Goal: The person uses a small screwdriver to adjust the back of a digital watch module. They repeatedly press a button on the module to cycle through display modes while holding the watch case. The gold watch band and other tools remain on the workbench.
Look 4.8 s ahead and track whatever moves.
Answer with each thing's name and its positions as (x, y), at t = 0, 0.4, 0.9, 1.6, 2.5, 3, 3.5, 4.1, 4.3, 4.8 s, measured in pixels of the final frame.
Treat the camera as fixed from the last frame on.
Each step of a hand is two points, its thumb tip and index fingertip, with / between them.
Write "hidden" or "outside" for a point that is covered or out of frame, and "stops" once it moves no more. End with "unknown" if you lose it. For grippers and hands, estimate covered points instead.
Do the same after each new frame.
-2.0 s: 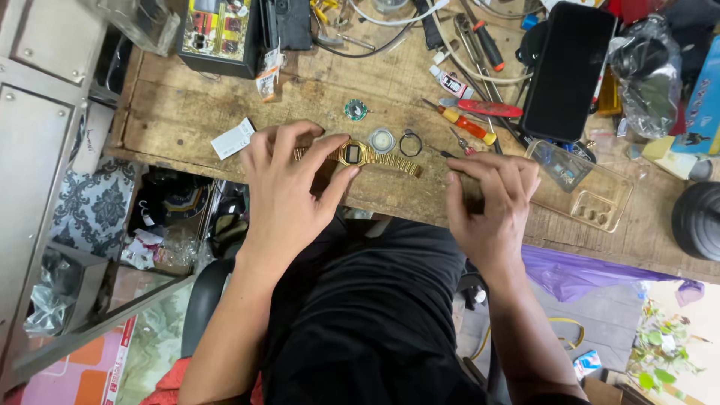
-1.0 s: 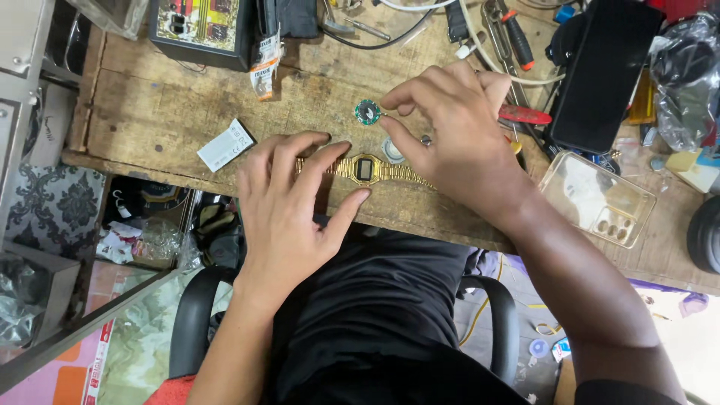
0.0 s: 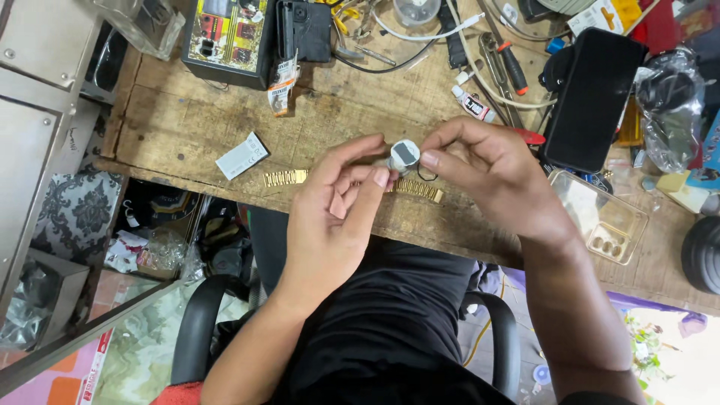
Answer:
round digital watch module: (405, 154) (391, 172) (370, 160) (376, 174) (387, 180) (391, 181) (393, 183) (393, 175) (392, 176) (397, 171)
red metal precision screwdriver: (508, 178) (508, 178) (508, 178) (515, 171) (501, 175) (445, 172) (442, 174) (433, 180) (432, 183) (430, 187)
left hand: (384, 177)/(381, 140) (372, 172)/(394, 155) (355, 174)/(362, 145) (364, 190)/(374, 156) (375, 200)/(386, 163) (377, 199)/(389, 167) (377, 201)/(389, 168) (379, 194)/(388, 161) (381, 192)/(389, 163) (386, 186)/(393, 162)
right hand: (424, 159)/(423, 154) (406, 185)/(408, 170) (522, 171)/(525, 164) (520, 186)/(514, 168) (491, 194)/(498, 166) (420, 191)/(428, 180) (416, 191)/(427, 180) (420, 189)/(416, 170) (422, 190)/(413, 172) (422, 195)/(413, 174)

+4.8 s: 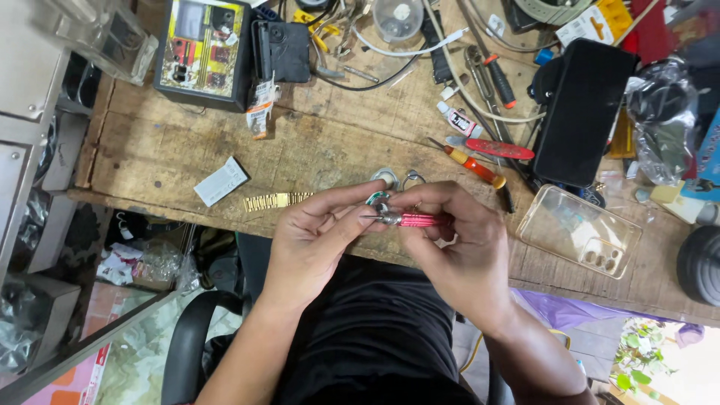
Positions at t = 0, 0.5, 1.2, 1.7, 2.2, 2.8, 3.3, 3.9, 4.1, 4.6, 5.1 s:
red metal precision screwdriver: (413, 220) (413, 219) (426, 198) (447, 187) (443, 218) (440, 213) (437, 212) (437, 219) stops
left hand: (370, 216)/(377, 189) (376, 210)/(384, 182) (377, 213)/(383, 172) (377, 220)/(382, 179) (380, 211)/(374, 174) (380, 209)/(374, 178) (381, 210)/(375, 180) (380, 209)/(376, 182) (383, 212)/(378, 185) stops
right hand: (407, 224)/(397, 203) (413, 219)/(399, 205) (411, 204)/(411, 187) (439, 202)/(443, 180) (448, 218)/(446, 199) (442, 213)/(441, 199) (439, 213)/(435, 197) (429, 221)/(430, 202) (426, 228)/(432, 208) stops

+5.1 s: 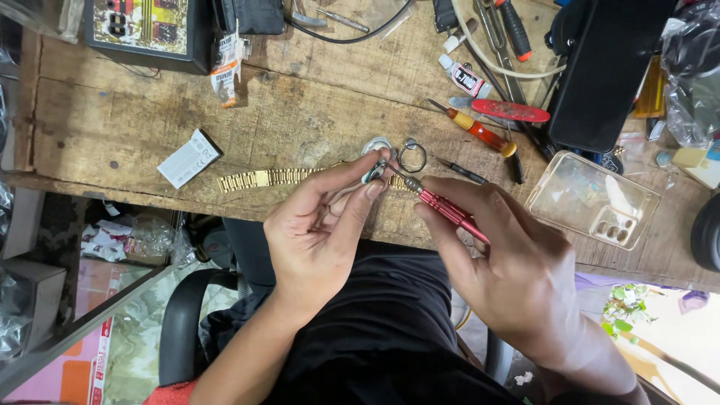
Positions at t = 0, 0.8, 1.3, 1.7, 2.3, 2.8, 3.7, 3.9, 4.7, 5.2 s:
red metal precision screwdriver: (442, 206) (469, 177) (434, 185) (420, 206) (436, 183) (442, 179) (435, 208) (435, 207) (431, 209) (435, 216)
left hand: (377, 192)/(374, 163) (373, 186)/(365, 144) (366, 195)/(366, 150) (368, 195)/(365, 148) (376, 200)/(375, 152) (382, 202)/(379, 151) (370, 186)/(366, 155) (371, 185)/(368, 156) (366, 185)/(365, 160) (368, 190)/(372, 174)
right hand: (422, 209)/(432, 183) (482, 194)/(477, 180) (393, 179)/(403, 160) (388, 183)/(390, 168) (402, 182)/(402, 159) (403, 182)/(410, 162) (416, 203)/(421, 185) (416, 204)/(421, 187) (414, 210)/(417, 185) (407, 213)/(421, 197)

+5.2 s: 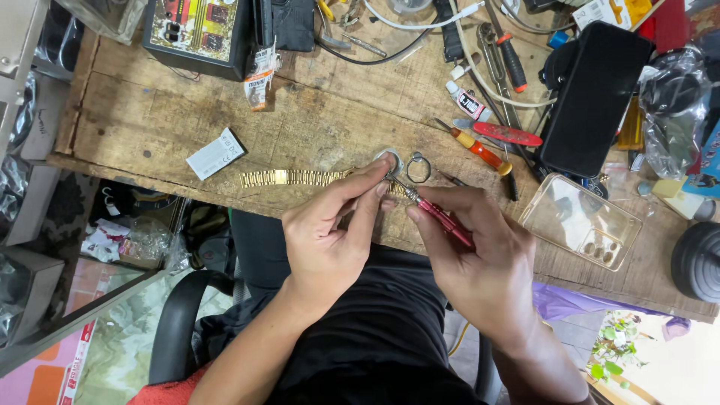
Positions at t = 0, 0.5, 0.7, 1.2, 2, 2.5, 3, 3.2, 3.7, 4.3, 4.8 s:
round digital watch module: (384, 177) (384, 177) (386, 176) (388, 174) (391, 178) (415, 169) (418, 174) (418, 178) (412, 179) stops
red metal precision screwdriver: (439, 216) (442, 219) (440, 215) (438, 211) (448, 199) (454, 182) (451, 170) (451, 171) (454, 177) stops
left hand: (382, 188)/(386, 174) (381, 186)/(386, 170) (379, 186)/(387, 170) (382, 187)/(385, 167) (377, 203)/(387, 163) (391, 200)/(402, 164) (410, 200)/(408, 161) stops
right hand: (414, 213)/(427, 198) (415, 207)/(426, 195) (408, 209)/(425, 184) (412, 207)/(426, 190) (404, 203)/(414, 176) (432, 175)/(447, 213) (439, 175)/(465, 208) (439, 178)/(466, 211) (435, 185)/(423, 186) (435, 182)/(419, 183) (434, 187)/(419, 178)

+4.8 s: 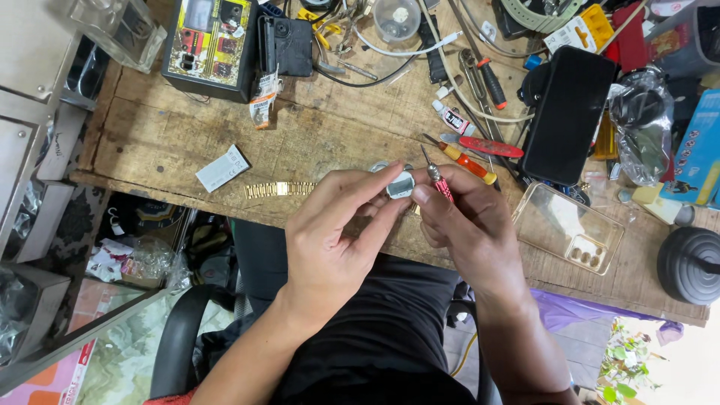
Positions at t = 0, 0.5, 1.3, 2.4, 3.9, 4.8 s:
round digital watch module: (401, 185) (403, 187) (393, 182) (392, 229) (393, 241) (398, 254)
red metal precision screwdriver: (441, 185) (443, 186) (434, 213) (434, 251) (443, 261) (468, 259)
left hand: (404, 200)/(397, 167) (403, 205)/(397, 170) (392, 204)/(387, 167) (391, 253)/(388, 213) (392, 261)/(389, 227) (401, 278)/(386, 253)
right hand: (423, 192)/(409, 185) (423, 191)/(416, 193) (408, 199)/(412, 185) (441, 242)/(445, 239) (443, 271)/(444, 235) (422, 273)/(432, 240)

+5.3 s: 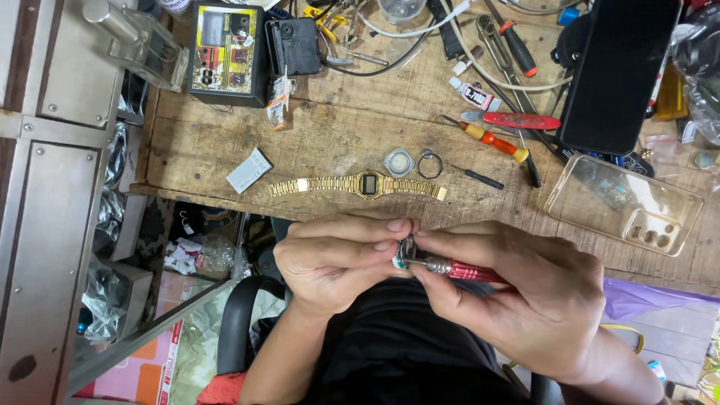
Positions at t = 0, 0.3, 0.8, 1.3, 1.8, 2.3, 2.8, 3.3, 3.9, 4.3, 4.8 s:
round digital watch module: (404, 252) (405, 254) (410, 241) (427, 200) (421, 195) (419, 194) (423, 195) (418, 191) (435, 182) (435, 185) (433, 193)
red metal precision screwdriver: (464, 271) (460, 276) (464, 250) (466, 184) (465, 186) (464, 184) (466, 181) (469, 194) (477, 194) (476, 194) (474, 201)
left hand: (407, 274)/(393, 254) (410, 277)/(396, 257) (418, 259)/(401, 231) (438, 218)/(418, 191) (426, 208)/(413, 182) (425, 205)/(410, 179) (432, 218)/(412, 181) (418, 208)/(407, 179) (426, 209)/(415, 187) (426, 208)/(408, 173) (424, 214)/(414, 190)
right hand: (412, 262)/(428, 240) (421, 278)/(429, 250) (423, 254)/(427, 232) (449, 193)/(451, 204) (439, 190)/(437, 197) (438, 187)/(438, 187) (440, 189)/(440, 177) (432, 206)/(434, 172) (447, 202)/(463, 169) (444, 204)/(462, 173) (442, 214)/(461, 183)

